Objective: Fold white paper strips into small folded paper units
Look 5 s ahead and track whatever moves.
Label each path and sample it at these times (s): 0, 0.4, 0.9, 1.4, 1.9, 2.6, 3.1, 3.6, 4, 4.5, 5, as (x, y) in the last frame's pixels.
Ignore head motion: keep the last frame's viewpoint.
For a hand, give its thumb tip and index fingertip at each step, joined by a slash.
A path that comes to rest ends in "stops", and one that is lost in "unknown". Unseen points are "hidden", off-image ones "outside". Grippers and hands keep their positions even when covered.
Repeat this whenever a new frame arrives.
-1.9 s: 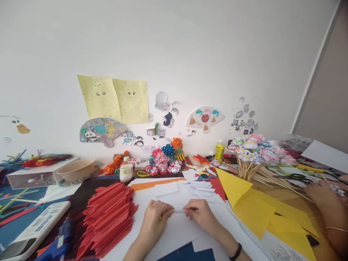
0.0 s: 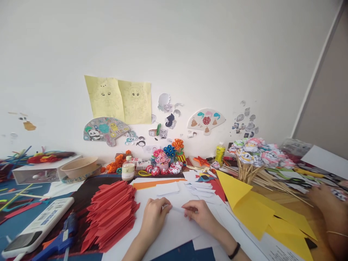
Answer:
folded white paper unit: (177, 209) (165, 179) (167, 187) (167, 187) (167, 187) (168, 191) (169, 187) (191, 182) (201, 184) (201, 185) (197, 185)
left hand: (169, 205)/(171, 208) (166, 177)/(166, 183) (168, 183)/(170, 184) (169, 184)/(169, 188) (169, 185)/(170, 187) (166, 183)/(166, 188) (164, 182)/(164, 187) (164, 182)/(164, 183) (162, 190)/(164, 187) (161, 193)/(164, 197) (160, 193)/(163, 194)
right hand: (183, 210)/(181, 210) (169, 184)/(168, 186) (169, 193)/(168, 193) (170, 196)/(170, 196) (171, 195)/(170, 196) (170, 194)/(174, 192) (172, 190)/(174, 190) (194, 181)/(192, 180) (211, 187)/(206, 185) (211, 188)/(206, 188) (204, 192)/(201, 189)

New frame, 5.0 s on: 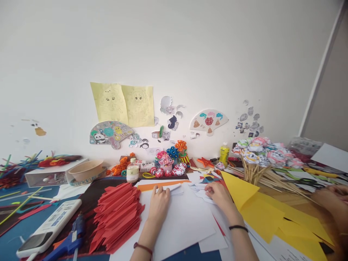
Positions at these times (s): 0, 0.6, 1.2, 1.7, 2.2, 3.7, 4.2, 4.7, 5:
left hand: (164, 195)/(168, 196) (164, 195)/(168, 196) (165, 195)/(168, 196) (164, 196)/(168, 197) (164, 197)/(168, 198) (166, 189)/(167, 192) (164, 182)/(165, 184) (168, 191)/(172, 185) (170, 193)/(176, 187)
right hand: (209, 193)/(206, 191) (207, 189)/(206, 188) (208, 189)/(207, 189) (206, 187)/(206, 187) (208, 186)/(204, 185) (204, 182)/(201, 180) (171, 181)/(170, 182) (176, 184)/(173, 188) (177, 183)/(174, 187)

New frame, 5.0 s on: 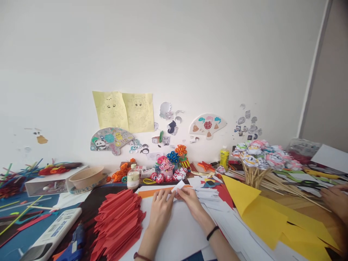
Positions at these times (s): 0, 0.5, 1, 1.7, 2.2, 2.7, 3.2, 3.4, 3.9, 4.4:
white paper strip: (176, 190) (172, 205) (171, 205) (170, 206) (170, 208) (172, 208) (176, 201) (176, 200) (181, 193) (182, 190)
left hand: (172, 199)/(178, 192) (173, 191)/(174, 193) (171, 190)/(173, 192) (171, 190)/(172, 194) (168, 189)/(170, 193) (172, 191)/(172, 199) (175, 193)/(173, 203) (176, 194)/(172, 204) (178, 195)/(176, 206) (178, 194)/(177, 207)
right hand: (178, 188)/(175, 192) (173, 197)/(172, 204) (172, 195)/(172, 204) (171, 196)/(172, 204) (172, 198)/(172, 203) (175, 197)/(176, 201) (178, 193)/(179, 196) (179, 192)/(179, 195) (186, 186)/(186, 189) (187, 183)/(181, 187)

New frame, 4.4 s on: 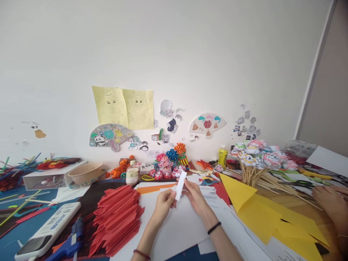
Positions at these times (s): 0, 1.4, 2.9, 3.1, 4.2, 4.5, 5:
white paper strip: (181, 186) (174, 199) (177, 197) stops
left hand: (177, 190)/(175, 202) (169, 188)/(169, 187) (172, 188)/(173, 188) (172, 188)/(172, 189) (171, 188)/(172, 188) (170, 187)/(171, 188) (169, 186)/(171, 190)
right hand: (186, 180)/(180, 184) (171, 193)/(171, 193) (173, 190)/(171, 188) (174, 191)/(171, 188) (174, 191)/(172, 193) stops

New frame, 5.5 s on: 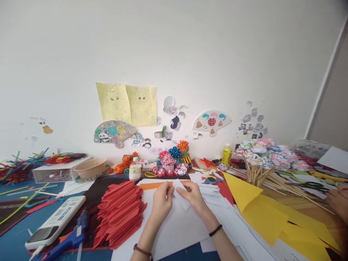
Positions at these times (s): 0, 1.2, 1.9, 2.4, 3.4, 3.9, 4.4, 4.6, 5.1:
white paper strip: (181, 195) (178, 179) (181, 179) (178, 177) (180, 178) (175, 179) (175, 178) (176, 179) (178, 180)
left hand: (173, 188)/(173, 193) (171, 182)/(170, 186) (178, 191)/(177, 195) (179, 188)/(175, 194) (175, 189)/(179, 182) (175, 190)/(178, 191) (173, 186)/(175, 188) (172, 186)/(174, 185) (173, 187)/(172, 178)
right hand: (177, 188)/(175, 188) (179, 184)/(178, 184) (178, 186)/(177, 190) (179, 187)/(177, 190) (184, 183)/(185, 190) (180, 184)/(181, 188) (178, 187)/(176, 186) (177, 189)/(175, 185) (177, 190)/(174, 186)

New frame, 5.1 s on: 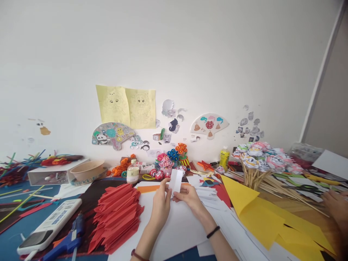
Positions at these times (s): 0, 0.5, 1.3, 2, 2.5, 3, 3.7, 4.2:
white paper strip: (176, 183) (178, 182) (179, 182) (180, 182) (181, 181) (181, 184) (177, 191) (178, 202)
left hand: (170, 189)/(170, 180) (174, 189)/(175, 192) (173, 189)/(173, 196) (173, 189)/(174, 196) (176, 191)/(175, 198) (173, 189)/(172, 195) (170, 187)/(171, 190) (172, 190)/(172, 189)
right hand: (174, 193)/(172, 188) (177, 189)/(174, 189) (176, 191)/(173, 189) (177, 189)/(176, 191) (178, 187)/(178, 190) (176, 192)/(175, 191) (173, 206)/(173, 205) (174, 197)/(175, 197)

